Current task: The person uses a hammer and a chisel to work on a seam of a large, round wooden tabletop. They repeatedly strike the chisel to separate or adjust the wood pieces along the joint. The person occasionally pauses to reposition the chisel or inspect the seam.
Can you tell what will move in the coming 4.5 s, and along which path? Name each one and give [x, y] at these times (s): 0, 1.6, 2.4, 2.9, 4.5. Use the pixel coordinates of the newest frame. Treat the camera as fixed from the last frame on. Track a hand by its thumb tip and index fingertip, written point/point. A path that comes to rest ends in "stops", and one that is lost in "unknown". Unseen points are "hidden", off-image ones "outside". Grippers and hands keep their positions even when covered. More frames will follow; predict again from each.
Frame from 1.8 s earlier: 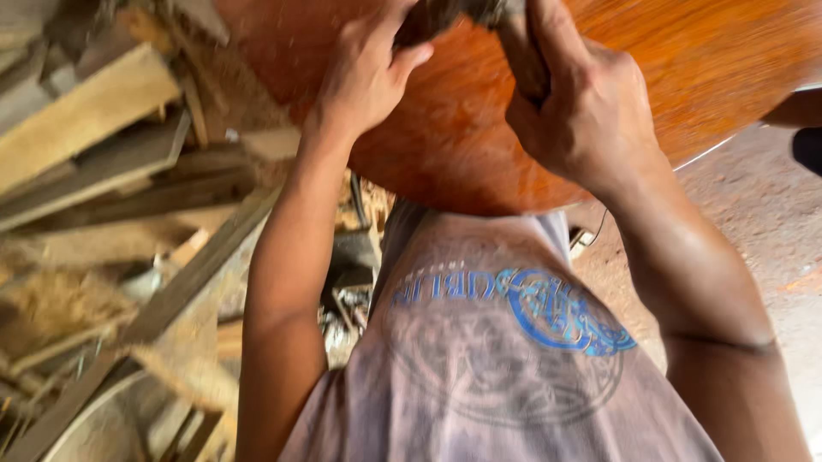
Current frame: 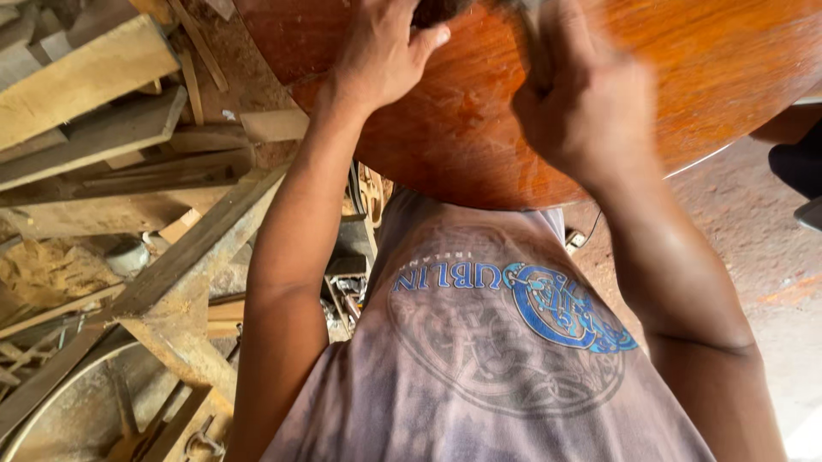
claw hammer with wooden handle: [539, 51] [540, 31] [668, 11] [531, 39] [512, 30]
short wide-bladed chisel: [434, 10] hidden outside outside hidden
right hand: [564, 65]/outside [559, 61]/[567, 14] [613, 60]/outside [546, 60]/outside [538, 54]/outside

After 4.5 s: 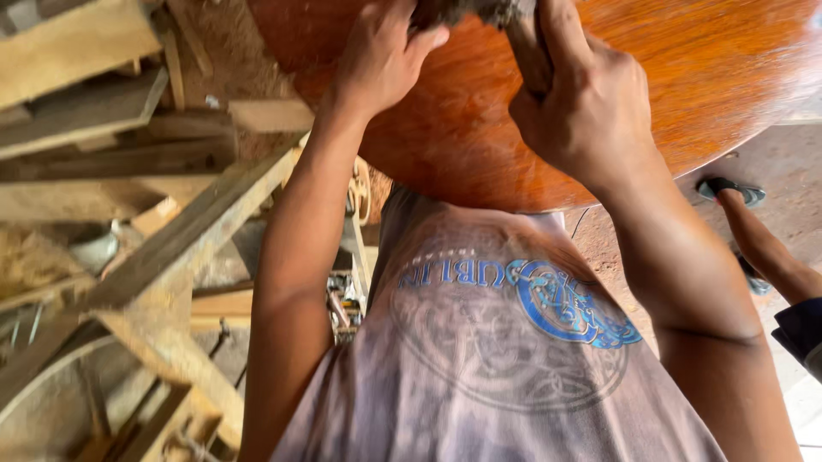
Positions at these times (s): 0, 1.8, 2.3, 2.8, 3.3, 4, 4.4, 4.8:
claw hammer with wooden handle: [529, 54] [614, 194] [656, 175] [670, 165] [679, 166] [766, 48] [756, 64] [732, 17]
short wide-bladed chisel: hidden [387, 8] [514, 141] [476, 147] [401, 71] outside stops
right hand: [550, 78]/[560, 11] [591, 201]/[612, 168] [622, 181]/[644, 144] [634, 179]/[656, 145] [642, 177]/[665, 145] [727, 87]/[749, 8] [692, 34]/outside outside

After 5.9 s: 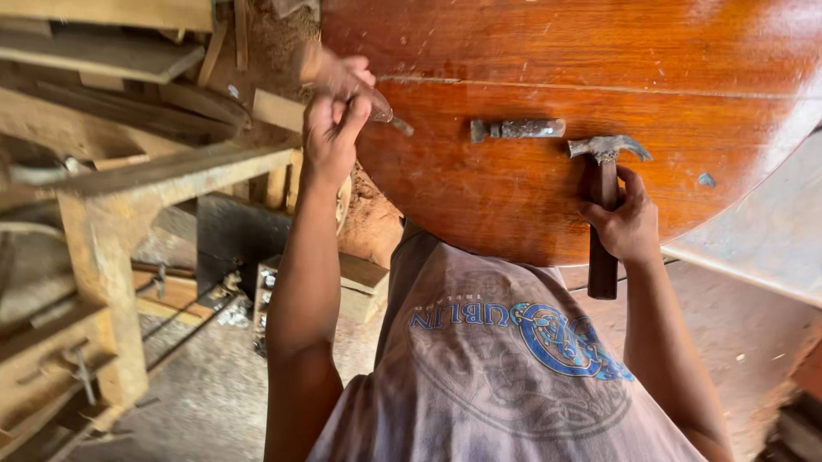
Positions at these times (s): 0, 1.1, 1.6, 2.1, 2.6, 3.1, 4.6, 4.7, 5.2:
claw hammer with wooden handle: [606, 203] [692, 17] [612, 16] [623, 71] [653, 54] [661, 65] [613, 91] [618, 88] [645, 69]
long narrow chisel with wooden handle: [357, 90] hidden outside outside outside [555, 19] [494, 2] outside outside
right hand: [584, 204]/[615, 169] [616, 102]/[717, 22] [598, 97]/[653, 12] [591, 134]/[636, 65] [610, 125]/[661, 69] [614, 119]/[656, 84] [579, 148]/[605, 114] [583, 148]/[612, 108] [600, 132]/[650, 84]

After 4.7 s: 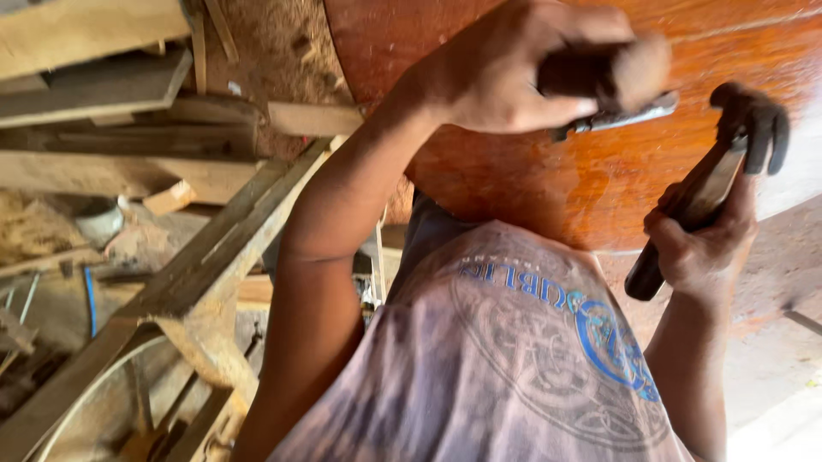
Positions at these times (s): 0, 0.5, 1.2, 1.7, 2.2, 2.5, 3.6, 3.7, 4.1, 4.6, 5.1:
claw hammer with wooden handle: [706, 186] [741, 183] [777, 186] [664, 173] [675, 194] stops
long narrow chisel with wooden handle: [584, 73] [592, 72] [560, 85] [241, 163] [431, 92] [384, 108] [405, 103] [418, 100] [424, 89] [411, 91] [406, 98]
left hand: [574, 106]/[582, 82] [577, 98]/[604, 66] [541, 120]/[559, 97] [429, 75]/[413, 90] [435, 107]/[407, 56] [422, 120]/[395, 97] [424, 120]/[415, 98] [436, 116]/[424, 90] [446, 109]/[430, 108] [433, 112]/[426, 96] [429, 113]/[424, 104]
right hand: [658, 214]/[693, 171] [680, 206]/[742, 158] [693, 207]/[763, 146] [642, 209]/[687, 167] [571, 138]/[581, 117] [471, 106]/[474, 98] [509, 108]/[523, 105] [523, 91]/[540, 89] [526, 84]/[536, 84] [553, 137]/[549, 122] [635, 185]/[630, 168]

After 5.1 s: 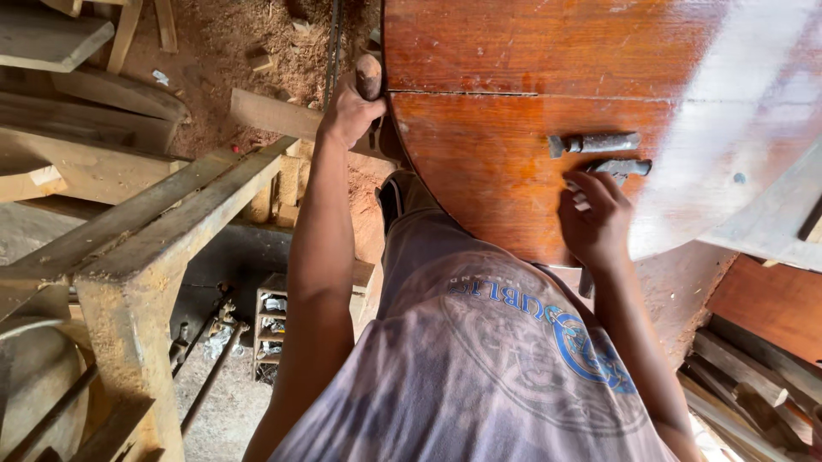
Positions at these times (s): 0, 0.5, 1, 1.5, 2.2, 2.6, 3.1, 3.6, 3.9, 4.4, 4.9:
long narrow chisel with wooden handle: [369, 82] [396, 86] [382, 108] [408, 96] [499, 63] [527, 64] [529, 73] [518, 80] [516, 78] [529, 109] [343, 133]
left hand: [388, 102]/[385, 93] [411, 93]/[414, 90] [388, 95]/[385, 91] [375, 115]/[373, 86] [412, 129]/[408, 130] [432, 132]/[427, 132] [440, 132]/[441, 138] [428, 151]/[431, 130] [437, 149]/[433, 125] [442, 135]/[413, 125] [349, 119]/[335, 110]
right hand: [566, 189]/[565, 174] [420, 162]/[410, 94] [423, 181]/[423, 115] [417, 144]/[425, 114] [502, 79]/[518, 56] [523, 90]/[543, 69] [533, 95]/[554, 79] [521, 99]/[545, 82] [522, 101]/[543, 81] [535, 143]/[538, 110] [610, 205]/[645, 180]

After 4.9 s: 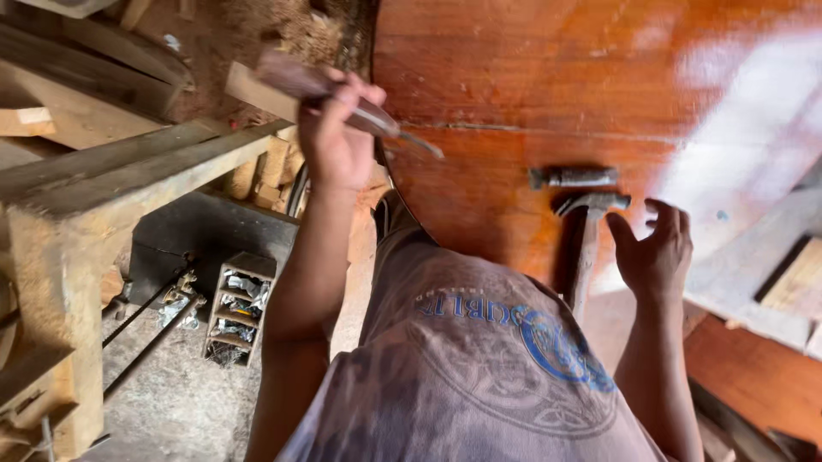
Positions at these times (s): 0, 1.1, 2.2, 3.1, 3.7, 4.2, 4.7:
claw hammer with wooden handle: [584, 250] [514, 141] [389, 134] [600, 156] [574, 142] [437, 150] [611, 140]
long narrow chisel with wooden handle: [349, 105] [381, 125] [393, 136] [343, 112] [385, 108] [390, 122] [395, 138]
left hand: [357, 92]/[345, 80] [411, 126]/[393, 117] [433, 133]/[435, 132] [359, 120]/[339, 102] [406, 120]/[393, 102] [453, 115]/[459, 119] [414, 148]/[403, 144]
right hand: [603, 219]/[639, 198] [540, 157]/[542, 110] [413, 137]/[363, 115] [600, 175]/[621, 110] [581, 158]/[590, 97] [461, 140]/[404, 99] [607, 168]/[639, 98]

